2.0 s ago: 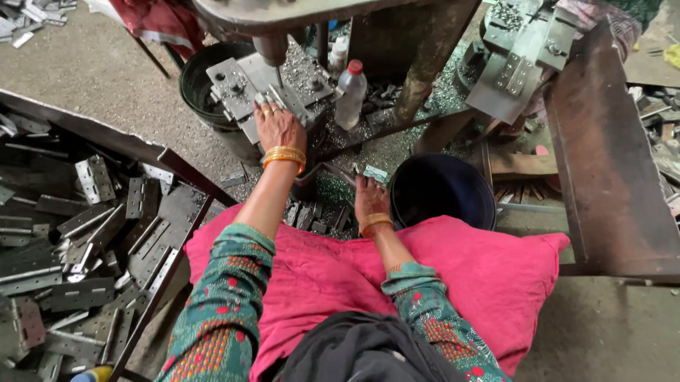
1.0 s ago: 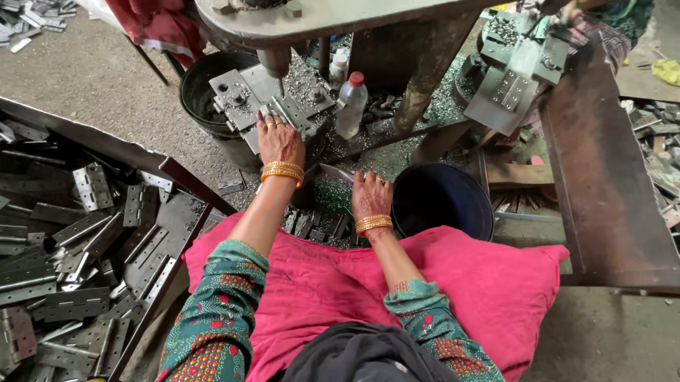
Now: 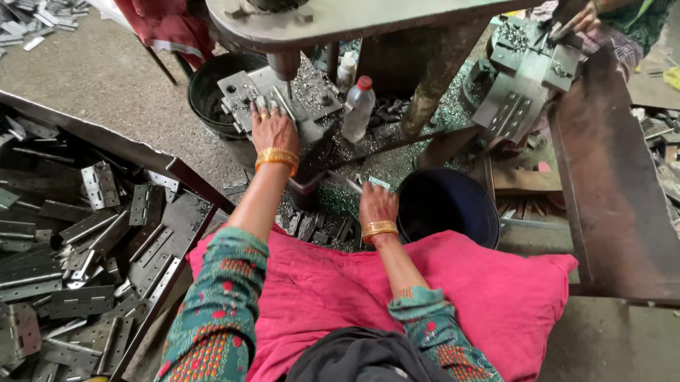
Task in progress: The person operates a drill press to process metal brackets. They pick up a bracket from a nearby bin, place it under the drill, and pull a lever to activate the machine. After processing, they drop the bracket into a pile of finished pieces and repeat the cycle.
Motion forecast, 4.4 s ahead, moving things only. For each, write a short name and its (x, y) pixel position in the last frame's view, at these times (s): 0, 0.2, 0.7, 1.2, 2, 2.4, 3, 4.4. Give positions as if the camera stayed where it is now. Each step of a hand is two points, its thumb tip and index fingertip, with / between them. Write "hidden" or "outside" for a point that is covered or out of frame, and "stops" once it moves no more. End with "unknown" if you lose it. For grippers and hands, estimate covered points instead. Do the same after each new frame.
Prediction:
steel hinge with holes: (279, 103) (268, 89) (269, 91) (264, 81) (269, 87) stops
steel hinge with holes: (149, 247) (149, 247) (149, 247) (149, 247) (149, 247) (143, 244) (145, 239) (303, 132)
left hand: (285, 122)/(282, 111) (276, 109)/(272, 103) (280, 116)/(277, 110) (276, 111)/(272, 102) (101, 277)/(97, 270) (162, 254)/(128, 244) (164, 246)/(140, 242) (303, 139)/(296, 126)
right hand: (367, 195)/(368, 189) (364, 190)/(363, 184) (367, 188)/(368, 182) (364, 200)/(367, 187) (359, 196)/(365, 177) (356, 198)/(360, 175) (362, 199)/(368, 176) (361, 196)/(370, 180)

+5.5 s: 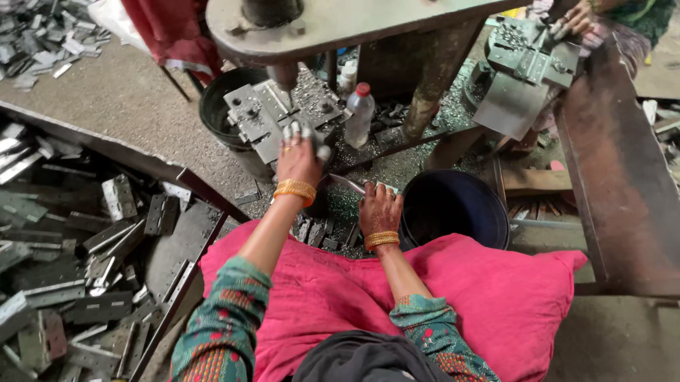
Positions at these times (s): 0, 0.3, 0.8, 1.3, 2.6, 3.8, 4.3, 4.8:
steel hinge with holes: (276, 100) (276, 100) (277, 98) (272, 91) (264, 80) stops
steel hinge with holes: (304, 138) (303, 137) (297, 130) (294, 123) (286, 112) (286, 114) stops
left hand: (325, 150)/(303, 124) (310, 153)/(301, 140) (301, 140)/(296, 138) (301, 138)/(290, 129) (293, 130)/(284, 115) (292, 137)/(287, 129) stops

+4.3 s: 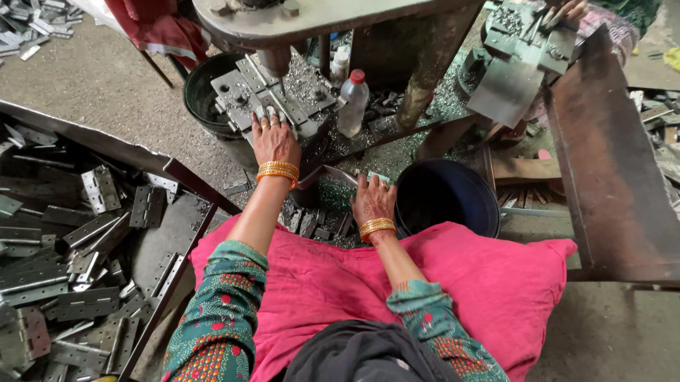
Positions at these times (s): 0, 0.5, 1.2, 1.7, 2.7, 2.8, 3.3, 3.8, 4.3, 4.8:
steel hinge with holes: (279, 106) (275, 108) (279, 112) (276, 107) (267, 86) (266, 98) (259, 88) (280, 100) (296, 114) (279, 112)
left hand: (286, 129)/(279, 115) (284, 129)/(277, 116) (291, 133)/(279, 126) (285, 133)/(279, 115) (277, 125)/(275, 115) (273, 128)/(272, 115) (272, 119)/(267, 111) (291, 113)/(292, 107) (299, 142)/(292, 125) (293, 122)/(279, 112)
right hand: (353, 201)/(363, 180) (359, 197)/(363, 182) (363, 187)/(364, 176) (363, 203)/(362, 190) (354, 203)/(366, 183) (354, 199)/(362, 186) (352, 201)/(360, 184) (352, 193)/(359, 176) (363, 183)/(368, 170) (351, 195)/(361, 175)

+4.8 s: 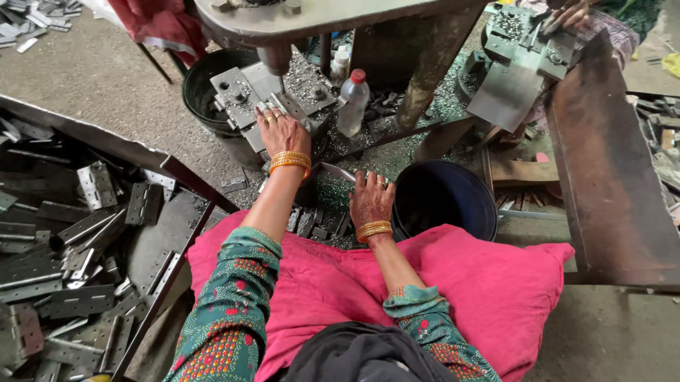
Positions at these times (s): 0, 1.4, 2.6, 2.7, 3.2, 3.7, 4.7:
steel hinge with holes: (279, 108) (268, 87) (259, 75) (262, 81) (259, 75) (262, 88) (262, 88)
steel hinge with holes: (164, 274) (164, 274) (164, 274) (164, 274) (164, 274) (164, 274) (137, 276)
left hand: (294, 118)/(279, 108) (274, 110)/(271, 103) (270, 107)/(267, 103) (270, 106)/(267, 101) (269, 108)/(265, 98) (250, 151)/(252, 127) (158, 265)/(133, 258)

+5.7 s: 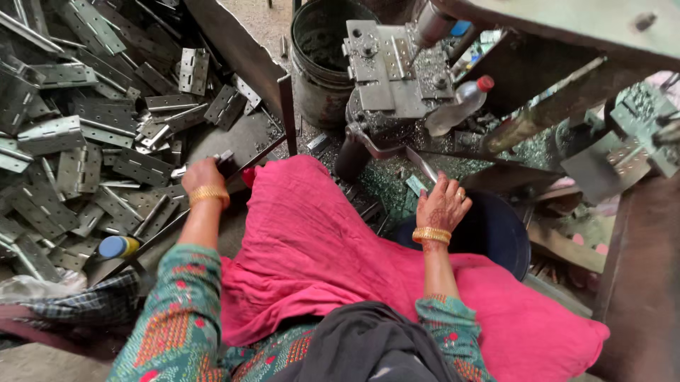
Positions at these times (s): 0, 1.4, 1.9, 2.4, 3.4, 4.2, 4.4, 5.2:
bent metal drill press lever: (421, 163) (423, 166) (416, 171) (413, 171) (413, 167) (411, 173) (416, 167) (410, 175)
steel hinge with holes: (397, 57) (397, 57) (397, 42) (394, 39) (391, 31) hidden hidden hidden
steel hinge with holes: (206, 164) (408, 105) (406, 86) (405, 82) (403, 71) (405, 63) (407, 62) (400, 50)
left hand: (212, 166)/(215, 163) (405, 119)/(401, 102) (405, 104)/(395, 89) (402, 97)/(394, 83) (395, 89)/(390, 79) (390, 93)/(389, 83) (393, 93)/(391, 85) (390, 83)/(388, 75)
right hand: (423, 193)/(442, 174) (425, 191)/(445, 178) (422, 198)/(436, 183) (409, 202)/(430, 187) (412, 198)/(432, 182) (410, 200)/(432, 184) (414, 196)/(435, 183) (405, 205)/(426, 193)

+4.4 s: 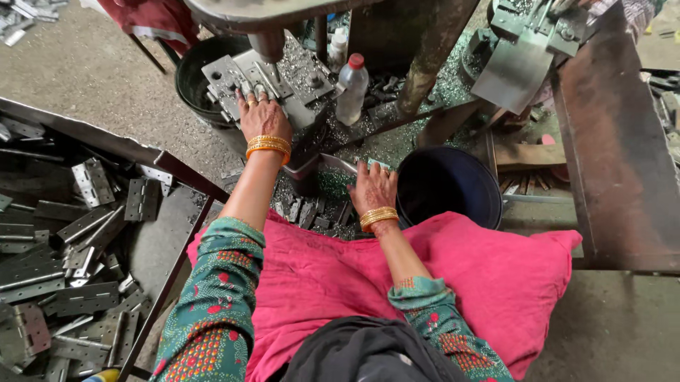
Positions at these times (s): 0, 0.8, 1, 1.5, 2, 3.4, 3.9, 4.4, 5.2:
steel hinge with holes: (265, 82) (254, 72) (257, 68) (275, 100) (283, 109) (284, 121) (283, 109) (280, 109) (268, 107)
left hand: (276, 112)/(271, 105) (270, 103)/(266, 96) (273, 104)/(266, 92) (288, 116)/(279, 99) (291, 125)/(283, 116) (296, 138)/(283, 118) (291, 128)/(278, 111) (293, 126)/(275, 104) (271, 123)/(267, 113)
right hand: (351, 191)/(363, 169) (350, 202)/(363, 181) (351, 193)/(363, 169) (347, 186)/(358, 159) (346, 187)/(359, 160) (360, 179)/(364, 162) (355, 182)/(363, 162) (359, 182)/(363, 165) (354, 192)/(365, 175)

